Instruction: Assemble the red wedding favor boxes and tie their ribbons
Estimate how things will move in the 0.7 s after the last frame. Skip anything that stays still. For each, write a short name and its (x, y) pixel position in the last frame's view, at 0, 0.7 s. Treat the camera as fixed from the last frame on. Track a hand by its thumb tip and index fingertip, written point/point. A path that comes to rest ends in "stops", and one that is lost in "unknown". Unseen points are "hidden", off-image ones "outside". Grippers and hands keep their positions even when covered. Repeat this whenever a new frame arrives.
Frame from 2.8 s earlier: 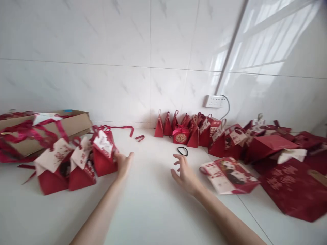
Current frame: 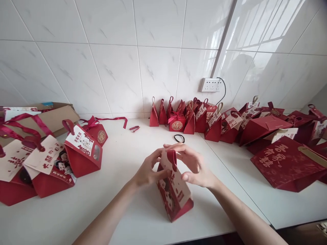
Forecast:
red favor box with cartoon couple, white flap and ribbon loop: (174, 187) (165, 173)
left hand: (173, 172)/(171, 157) (158, 157)/(156, 158)
right hand: (188, 176)/(171, 156) (171, 159)/(169, 156)

